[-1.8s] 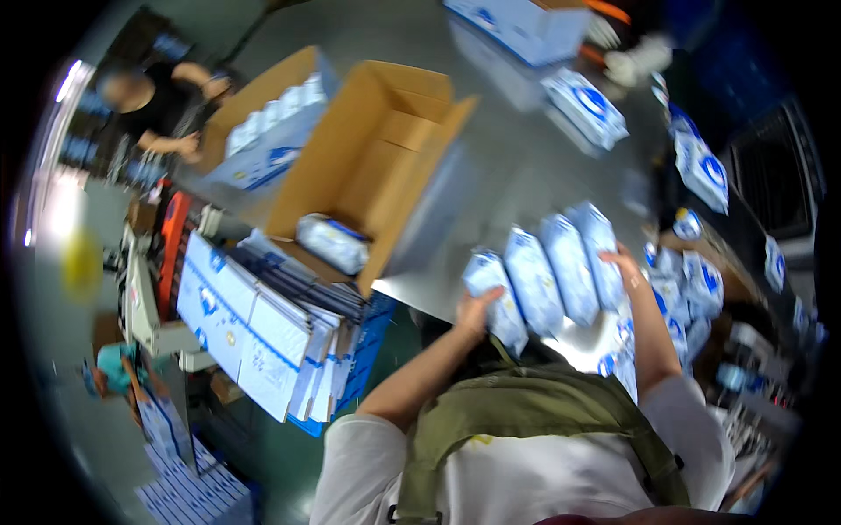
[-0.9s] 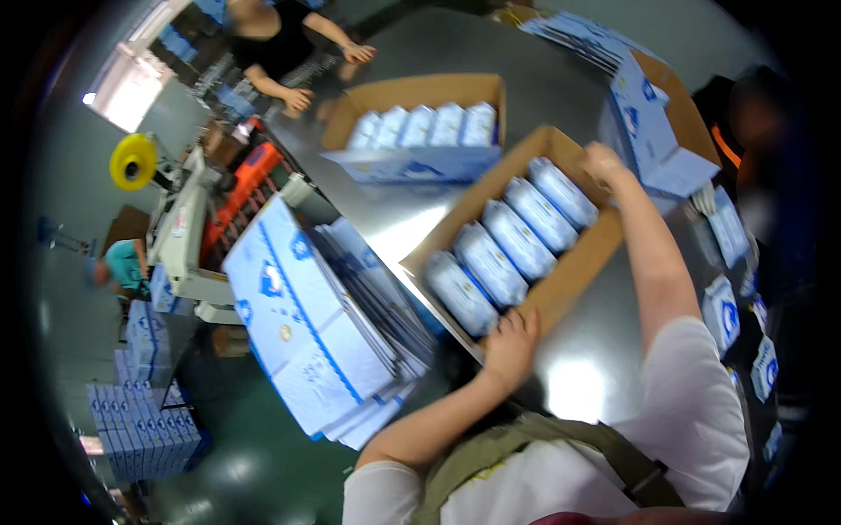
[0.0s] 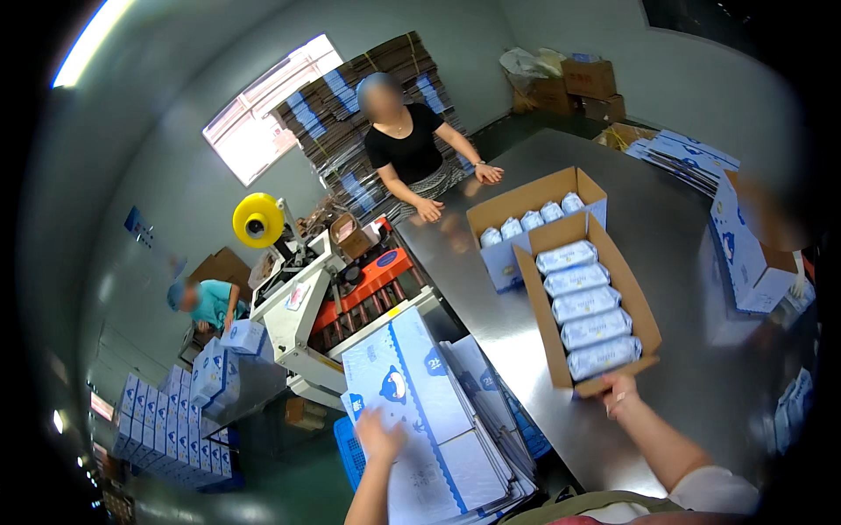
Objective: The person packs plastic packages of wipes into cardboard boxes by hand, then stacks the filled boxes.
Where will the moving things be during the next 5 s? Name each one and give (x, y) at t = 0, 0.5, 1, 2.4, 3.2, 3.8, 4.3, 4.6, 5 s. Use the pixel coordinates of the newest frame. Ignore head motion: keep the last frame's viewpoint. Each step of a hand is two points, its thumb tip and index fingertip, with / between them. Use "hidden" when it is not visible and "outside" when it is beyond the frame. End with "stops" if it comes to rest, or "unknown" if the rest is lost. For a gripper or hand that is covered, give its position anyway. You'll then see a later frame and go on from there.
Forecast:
blue printed cardboard box: (586, 304) (546, 234) stops
blue printed cardboard box: (410, 413) (421, 418) (431, 401) (664, 463) (696, 447) (633, 395) (628, 395) (664, 401) (676, 412)
blue and white wipes pack: hidden hidden hidden hidden (790, 390) (790, 390) (768, 422) (751, 454) (628, 450)
left hand: (401, 426)/(383, 410) (405, 481)/(391, 480) (415, 495)/(395, 476) (604, 426)/(571, 395) (678, 499)/(681, 490) (563, 402)/(558, 393) (567, 405)/(563, 390) (592, 400)/(586, 393) (600, 399)/(593, 392)
right hand: (603, 373)/(606, 364) (496, 430)/(511, 414) (584, 384)/(567, 384) (659, 506)/(689, 460) (708, 463)/(726, 445) (727, 436)/(742, 414) (770, 441)/(791, 409) (747, 475)/(775, 438) (638, 463)/(639, 440)

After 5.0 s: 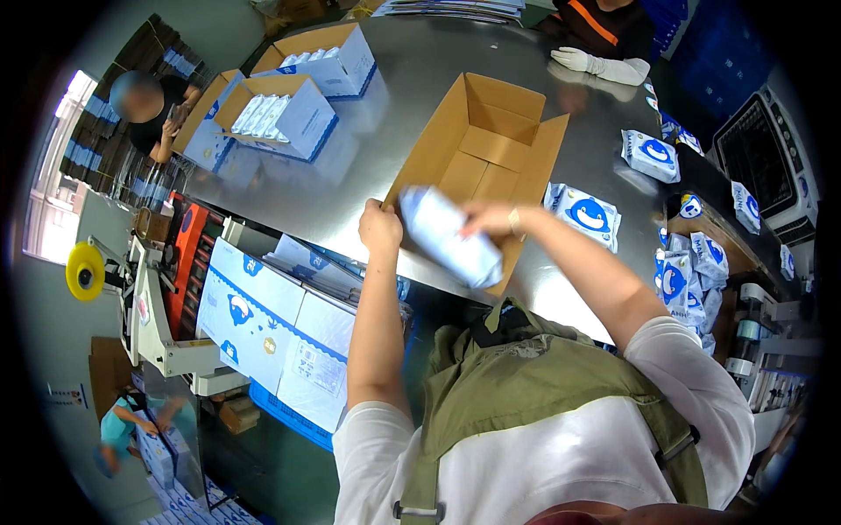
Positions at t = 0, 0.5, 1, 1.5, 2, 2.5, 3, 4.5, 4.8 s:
blue printed cardboard box: (476, 181) (456, 179) (453, 163) (453, 163) (453, 163) (453, 163) (453, 163) (397, 200) (297, 191)
blue printed cardboard box: (279, 335) (279, 335) (279, 335) (279, 335) (279, 335) (279, 335) (279, 335) (279, 335) (263, 326)
blue and white wipes pack: (449, 236) (416, 227) stops
bunch of four wipes packs: hidden hidden (648, 149) (590, 221) (560, 233) (523, 270) (549, 255) (216, 185) (216, 185)
left hand: (388, 208)/(379, 207) (362, 206)/(357, 202) (579, 241)/(587, 196) (520, 286)/(537, 255) (550, 274)/(559, 247) (561, 290)/(544, 295) (551, 284)/(546, 287) (327, 270)/(327, 257) (282, 340)/(253, 340)
right hand: (460, 236)/(454, 222) (459, 270)/(452, 236) (671, 167)/(665, 129) (633, 225)/(630, 196) (609, 213)/(609, 179) (631, 182)/(634, 143) (602, 197)/(591, 189) (519, 212)/(503, 208) (363, 204)/(359, 206)

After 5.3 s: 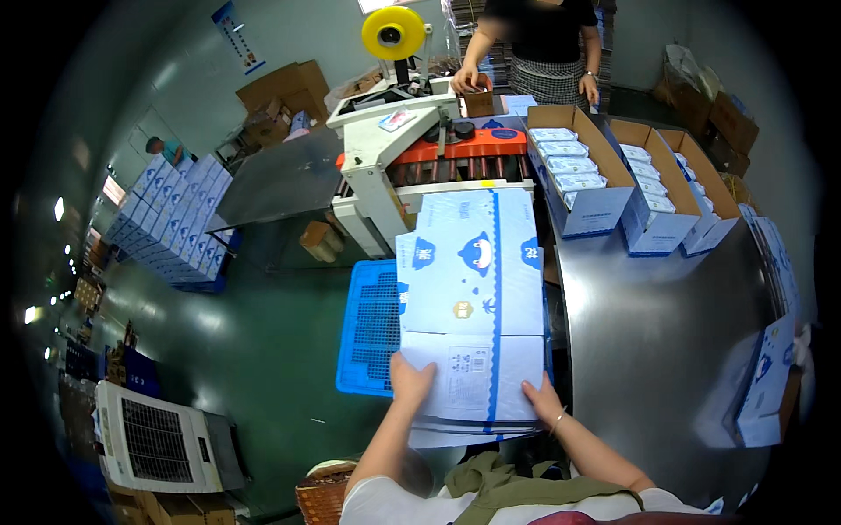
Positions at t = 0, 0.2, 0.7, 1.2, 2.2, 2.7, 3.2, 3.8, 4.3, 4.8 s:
blue printed cardboard box: (473, 302) (494, 299) (682, 436) (654, 473) (709, 472) (670, 466) (660, 433) (658, 406) (641, 403) (646, 403)
left hand: (430, 365)/(405, 353) (456, 373)/(422, 352) (599, 461)/(597, 426) (598, 478)/(640, 447) (642, 493)/(667, 468) (634, 507)/(665, 492) (629, 400)/(634, 391) (629, 378)/(635, 367) (625, 373)/(626, 365) (621, 375)/(627, 362)
right hand: (528, 380)/(536, 371) (581, 367)/(573, 362) (717, 479)/(712, 490) (647, 505)/(652, 505) (662, 524)/(666, 508) (661, 508)/(677, 498) (639, 490)/(677, 483) (628, 462)/(657, 445) (702, 524)/(720, 509) outside

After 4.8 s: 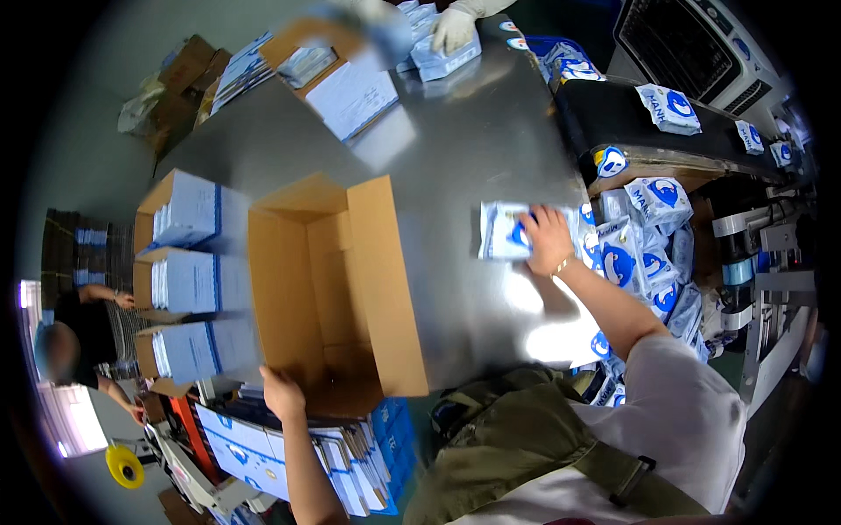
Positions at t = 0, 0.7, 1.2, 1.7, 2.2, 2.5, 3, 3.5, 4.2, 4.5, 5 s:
blue printed cardboard box: (335, 295) (340, 291) (309, 293) (280, 304) stops
blue and white wipes pack: (523, 231) (340, 397) (283, 372) stops
bunch of four wipes packs: hidden hidden hidden (568, 223) (512, 120) (500, 178) (444, 375) (441, 319) (437, 304) stops
left hand: (281, 373)/(270, 368) (282, 361)/(281, 361) (250, 358)/(243, 352) (625, 509)/(644, 510) (640, 402)/(660, 372) (465, 334)/(453, 296) (414, 349)/(387, 337) (422, 337)/(393, 313) (441, 305)/(397, 285) (436, 307)/(396, 288) (438, 305)/(402, 284)
right hand: (534, 245)/(522, 213) (352, 379)/(335, 356) (469, 341)/(468, 308) (517, 323)/(517, 292) (541, 116)/(507, 78) (506, 180)/(477, 153) (467, 343)/(457, 297) (420, 261)/(433, 242) (622, 116)/(605, 76) (531, 108)/(516, 87) (562, 276)/(540, 250)

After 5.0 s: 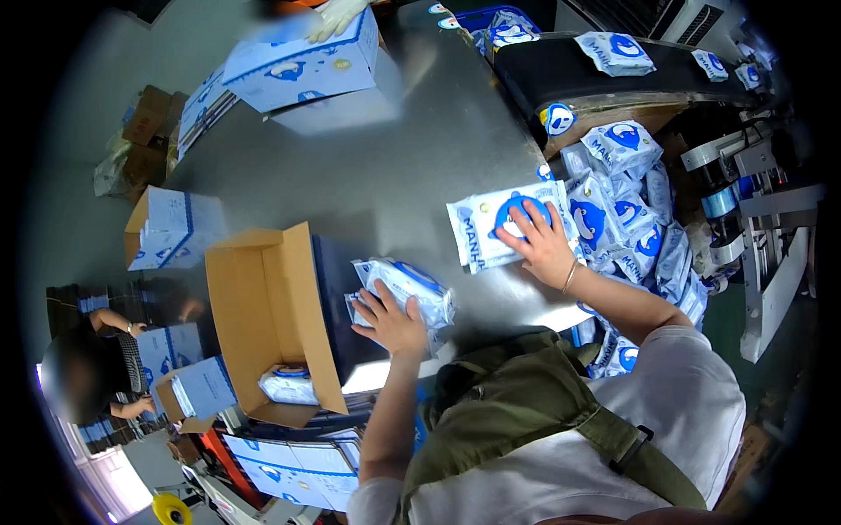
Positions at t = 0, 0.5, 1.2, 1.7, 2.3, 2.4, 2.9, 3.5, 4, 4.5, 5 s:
blue printed cardboard box: (273, 323) (273, 323) (273, 323) (281, 318) (345, 311) (333, 314) (161, 341) stops
blue printed cardboard box: (292, 472) (292, 472) (292, 472) (292, 472) (292, 472) (292, 472) (305, 467) (258, 477) (296, 342) (340, 322) (324, 323)
bunch of four wipes packs: (405, 297) (438, 258) (315, 274) (333, 340) (333, 340) (333, 340) (333, 340) (333, 340) (333, 340) hidden hidden
left hand: (413, 295)/(376, 282) (394, 320)/(387, 321) (307, 386)/(292, 367) (334, 352)/(298, 354) (293, 381)/(292, 374) (285, 383)/(273, 371) (350, 485)/(347, 501) (308, 517)/(306, 517) (311, 419)/(285, 418) (320, 402)/(298, 365) (300, 354)/(282, 370)
right hand: (526, 242)/(494, 222) (475, 201)/(482, 156) (391, 161)/(367, 136) (243, 227)/(240, 210) (479, 295)/(467, 282) (463, 307)/(453, 293) (247, 300)/(248, 300) (268, 407)/(279, 404) (340, 315)/(358, 299) (388, 318)/(396, 304) (385, 338)/(347, 292)

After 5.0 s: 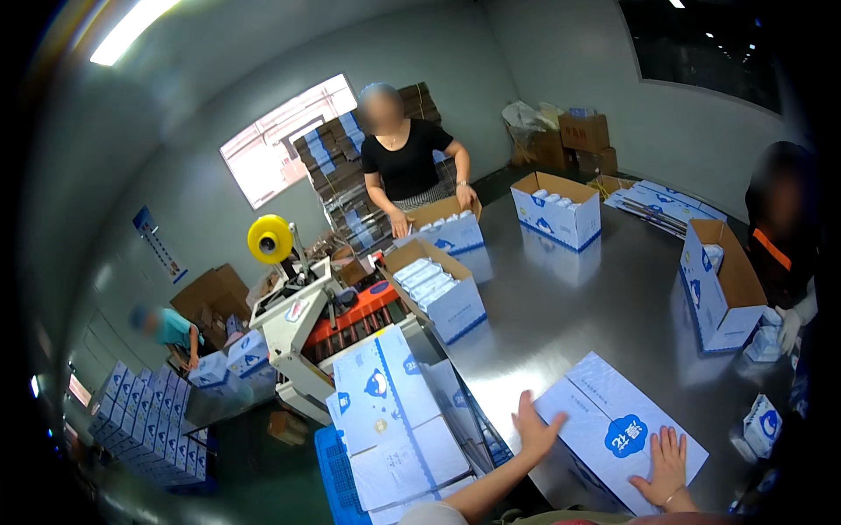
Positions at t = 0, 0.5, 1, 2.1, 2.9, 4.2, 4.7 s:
blue printed cardboard box: (618, 433) (688, 416) (648, 454) (581, 410) (617, 416) (594, 390) (594, 390)
blue and white wipes pack: hidden hidden hidden (788, 418) (725, 442) (520, 412) (520, 412)
left hand: (561, 416)/(529, 400) (630, 466)/(637, 445) (641, 514)/(655, 492) (517, 409)/(521, 396) (543, 408)/(537, 405) (574, 507)/(587, 459) (563, 501)/(574, 453)
right hand: (631, 485)/(657, 441) (689, 475)/(692, 461) (673, 480)/(705, 466) (746, 440)/(761, 408) (703, 474)/(721, 439) unknown

